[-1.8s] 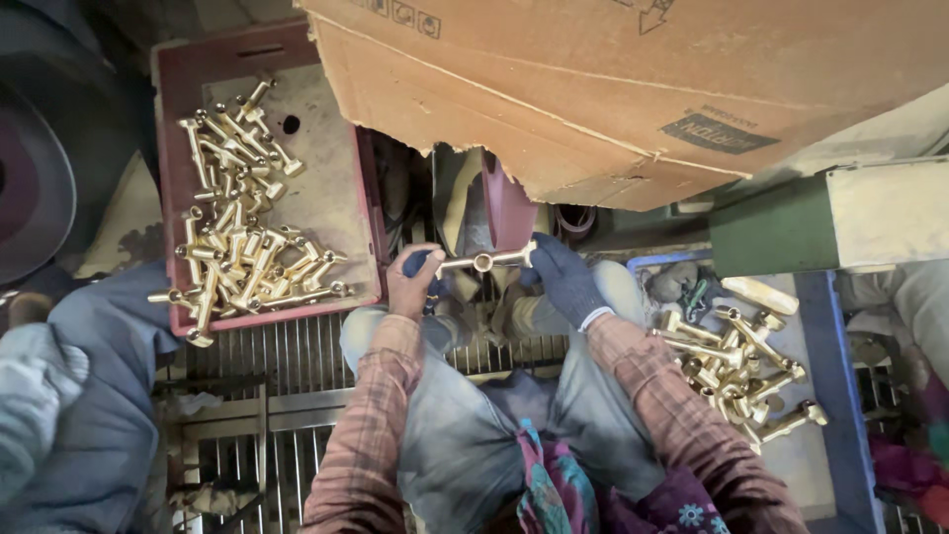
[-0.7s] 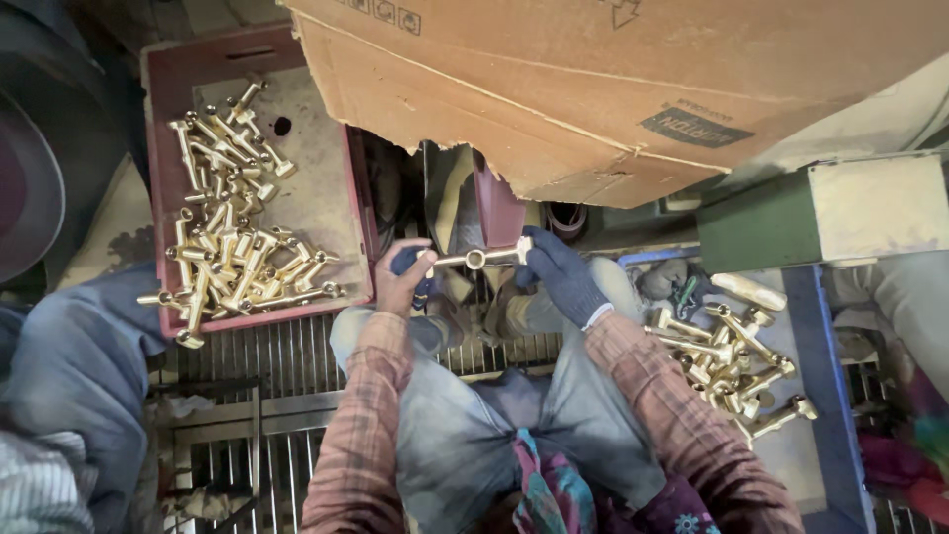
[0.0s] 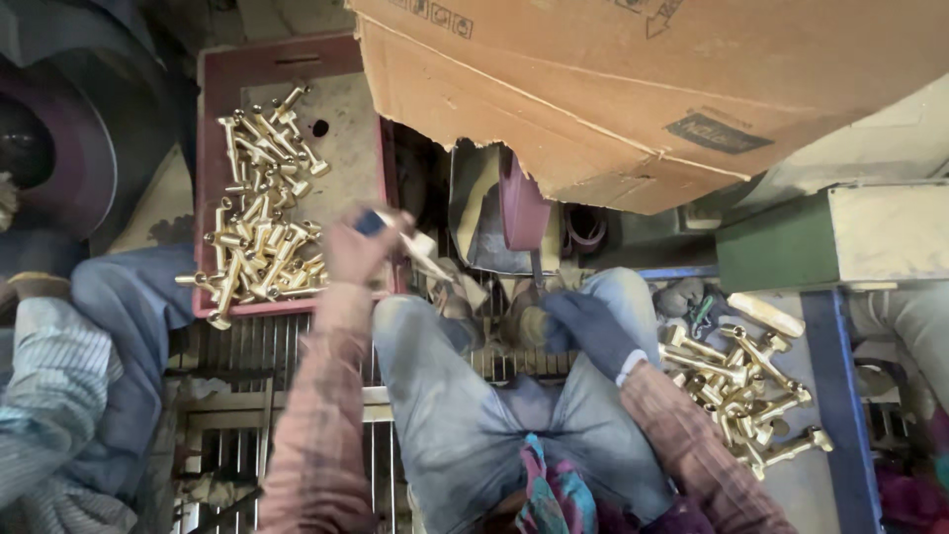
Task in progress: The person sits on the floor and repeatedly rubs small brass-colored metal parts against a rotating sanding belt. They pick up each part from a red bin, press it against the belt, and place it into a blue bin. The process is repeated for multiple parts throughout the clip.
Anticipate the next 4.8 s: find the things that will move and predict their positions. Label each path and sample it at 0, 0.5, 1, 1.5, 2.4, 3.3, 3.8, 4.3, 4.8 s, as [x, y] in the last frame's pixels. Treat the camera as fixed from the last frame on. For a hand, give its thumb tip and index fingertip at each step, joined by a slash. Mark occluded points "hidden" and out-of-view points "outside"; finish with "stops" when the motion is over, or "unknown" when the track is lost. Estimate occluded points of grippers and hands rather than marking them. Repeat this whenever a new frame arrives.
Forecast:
brass T-shaped pipe fitting: [420, 249] [340, 224] stops
brass T-shaped pipe fitting: hidden [714, 353] [716, 357] [699, 360] [546, 264] [542, 260] [538, 256] [547, 261] [550, 270]
dark blue cloth pad: [369, 224] [381, 316] [422, 340] [502, 314] [490, 277] [499, 284] [499, 281] [507, 287] [482, 277]
left hand: [404, 225]/[389, 220] [403, 320]/[363, 300] [441, 331]/[421, 328] [512, 311]/[508, 291] [481, 246]/[493, 256] [486, 248]/[501, 257] [491, 254]/[504, 257] [495, 262]/[508, 266] [481, 259]/[486, 263]
right hand: [551, 300]/[541, 313] [692, 380]/[698, 364] [681, 378]/[701, 367] [755, 387]/[755, 372] [577, 267]/[583, 253] [575, 249]/[575, 249] [571, 240]/[570, 254] [573, 242]/[572, 258] [585, 278]/[594, 256]

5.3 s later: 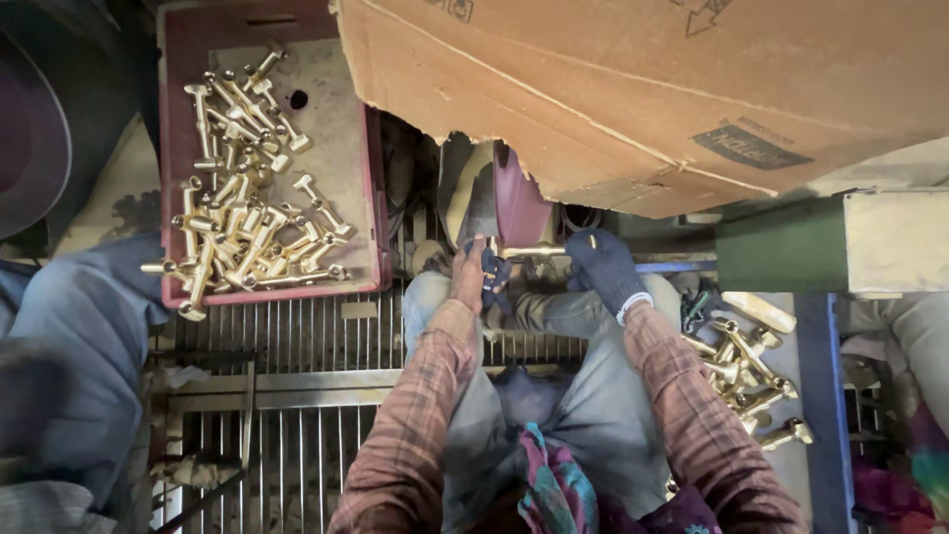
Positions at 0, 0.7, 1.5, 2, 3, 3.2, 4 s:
brass T-shaped pipe fitting: [540, 251] [534, 294] [489, 261] [485, 257] [480, 250] [483, 261] [486, 255]
dark blue cloth pad: [492, 271] [455, 301] [422, 263] [421, 263] [422, 269] [422, 280] [418, 259]
left hand: [480, 234]/[492, 247] [479, 312]/[466, 282] [429, 242]/[433, 241] [425, 237]/[434, 243] [424, 236]/[428, 246] [423, 250]/[429, 261] [435, 243]/[438, 241]
right hand: [570, 242]/[571, 241] [592, 305]/[581, 283] [534, 259]/[536, 238] [537, 257]/[532, 242] [537, 233]/[525, 255] [539, 249]/[530, 265] [542, 250]/[528, 241]

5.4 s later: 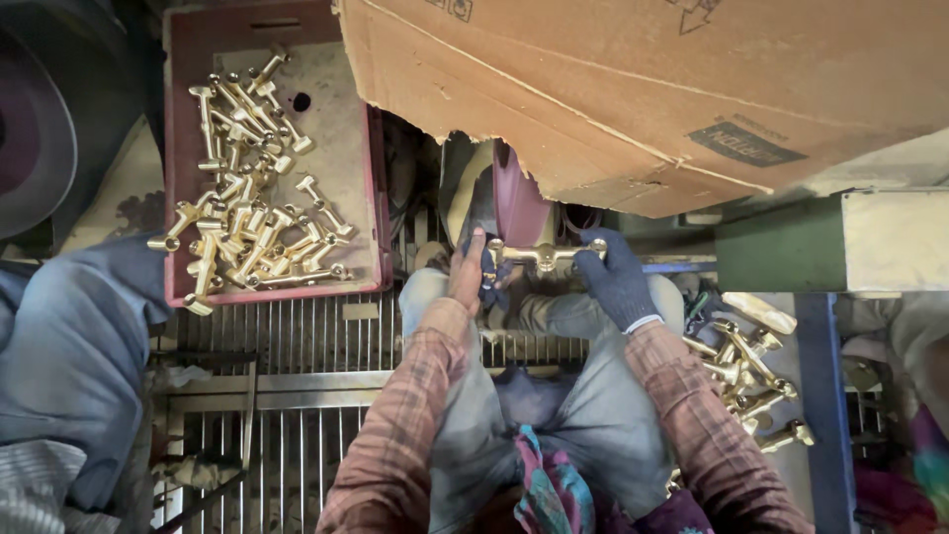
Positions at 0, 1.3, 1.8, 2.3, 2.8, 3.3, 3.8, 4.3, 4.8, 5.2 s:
brass T-shaped pipe fitting: [544, 255] [550, 254] [548, 253] [540, 246] [538, 275] [494, 256] [487, 251] [486, 249] stops
dark blue cloth pad: [488, 266] [501, 282] [479, 258] [489, 270] [459, 281] [422, 256] [421, 250] [424, 254] [429, 260] [430, 271]
left hand: [479, 233]/[489, 241] [488, 245]/[499, 250] [476, 234]/[479, 238] [475, 229]/[492, 247] [486, 291]/[474, 265] [439, 240]/[438, 236] [432, 227]/[433, 238] [432, 229]/[440, 241] stops
right hand: [582, 257]/[587, 239] [589, 261]/[569, 246] [582, 256]/[594, 233] [573, 238]/[568, 254] [592, 278]/[579, 267] [544, 255]/[547, 226] [537, 248]/[536, 232] [537, 244]/[533, 234] [543, 229]/[533, 242] [534, 241]/[525, 241]

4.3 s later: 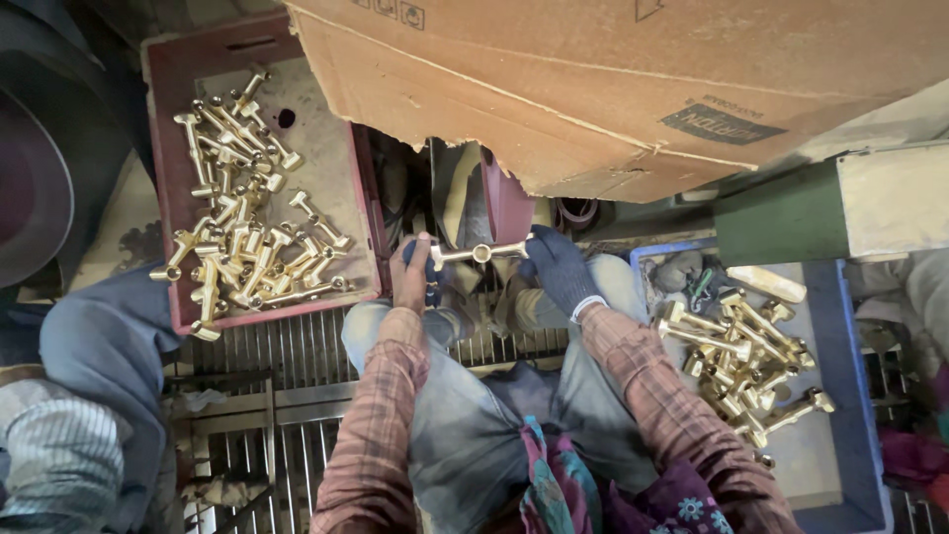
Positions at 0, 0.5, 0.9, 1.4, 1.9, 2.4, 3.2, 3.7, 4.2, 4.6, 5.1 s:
brass T-shaped pipe fitting: [480, 252] [479, 248] [476, 249] [484, 275] [482, 249] [479, 253] [529, 378] [543, 280] [541, 248] [541, 244] [544, 238]
dark blue cloth pad: [420, 263] [424, 268] [428, 278] [411, 286] [421, 260] [431, 284] [420, 383] [466, 284] [481, 266] [488, 272] [498, 272]
left hand: [425, 237]/[434, 249] [429, 236]/[433, 248] [430, 236]/[433, 252] [437, 286]/[428, 269] [436, 243]/[440, 236] [430, 243]/[440, 252] [436, 375]/[420, 357] [473, 263]/[481, 258] [476, 234]/[493, 245] [478, 235]/[491, 246] [488, 243]/[502, 250]
right hand: [530, 243]/[525, 233] [533, 227]/[525, 241] [527, 240]/[518, 241] [549, 272]/[539, 245] [538, 244]/[527, 233] [529, 224]/[526, 259] [575, 358]/[585, 323] [583, 286]/[588, 250] [574, 243]/[576, 224] [570, 230]/[570, 233] [575, 225]/[568, 229]

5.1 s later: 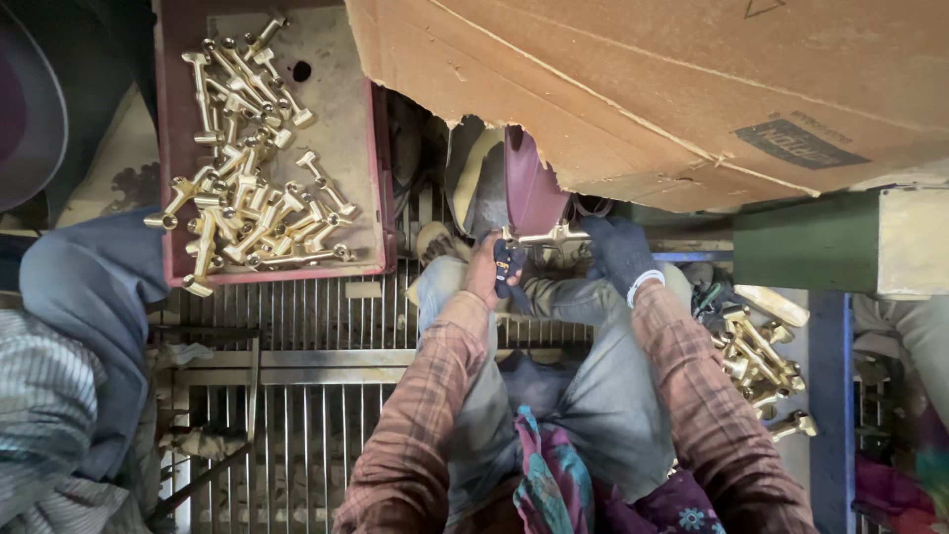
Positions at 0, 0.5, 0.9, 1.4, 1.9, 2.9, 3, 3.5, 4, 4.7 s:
brass T-shaped pipe fitting: [558, 236] [572, 270] [560, 243] [554, 244] [524, 271] [494, 236] [493, 235] [489, 239] [499, 244] [487, 239]
dark blue cloth pad: [506, 264] [494, 287] [490, 253] [500, 262] [444, 269] [430, 242] [430, 241] [432, 264] [428, 245] [428, 263]
left hand: [499, 233]/[513, 242] [493, 256]/[502, 262] [487, 220]/[495, 227] [488, 225]/[506, 240] [475, 280]/[462, 250] [449, 219]/[448, 225] [447, 215]/[446, 225] [441, 215]/[432, 237] [451, 239]/[445, 220] [434, 209]/[435, 228]
right hand: [591, 227]/[583, 229] [605, 275]/[609, 258] [593, 250]/[606, 223] [577, 228]/[581, 249] [585, 278]/[576, 251] [551, 230]/[542, 231] [551, 225]/[543, 231] [548, 232]/[536, 245] [559, 248]/[550, 226] [543, 231]/[533, 236]

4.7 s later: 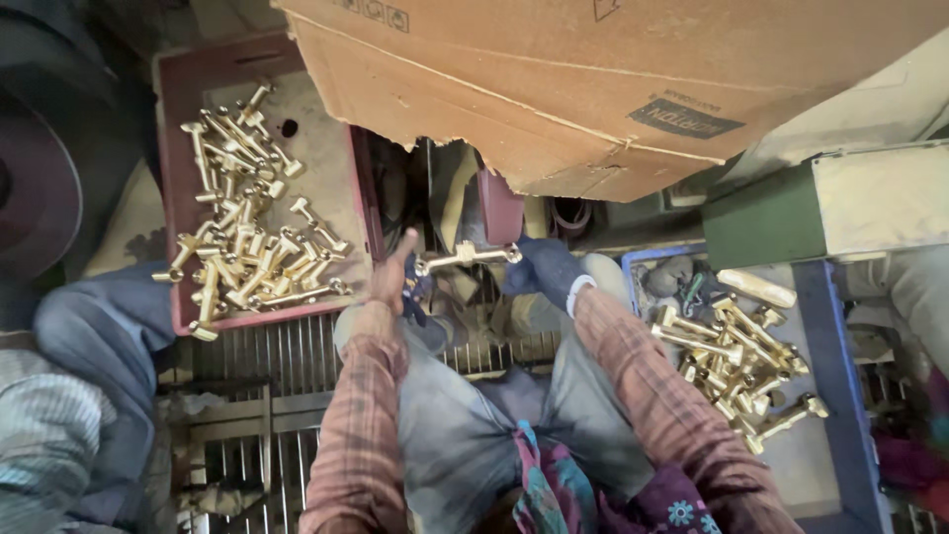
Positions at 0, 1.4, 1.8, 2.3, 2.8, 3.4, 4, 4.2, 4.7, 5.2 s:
brass T-shaped pipe fitting: [466, 258] [482, 261] [527, 275] [524, 250] [522, 250] [536, 264] [524, 248] [527, 255] [498, 275] [476, 256]
dark blue cloth pad: [414, 288] [427, 290] [461, 283] [478, 269] [484, 276] [466, 281] [478, 267] [480, 276] [428, 285] [415, 267]
left hand: [413, 236]/[418, 254] [438, 257]/[442, 265] [458, 254]/[469, 259] [465, 235]/[480, 247] [469, 240]/[484, 251] [462, 259]/[471, 268] [463, 236]/[481, 249] [467, 240]/[484, 257] [455, 283]/[442, 265] [429, 250]/[431, 250]
right hand: [516, 244]/[509, 250] [525, 245]/[526, 252] [565, 272]/[564, 256] [554, 238]/[553, 236] [553, 234]/[553, 242] [573, 270]/[574, 248] [551, 230]/[555, 245] [550, 230]/[555, 253] [559, 276]/[546, 254] [523, 242]/[515, 237]

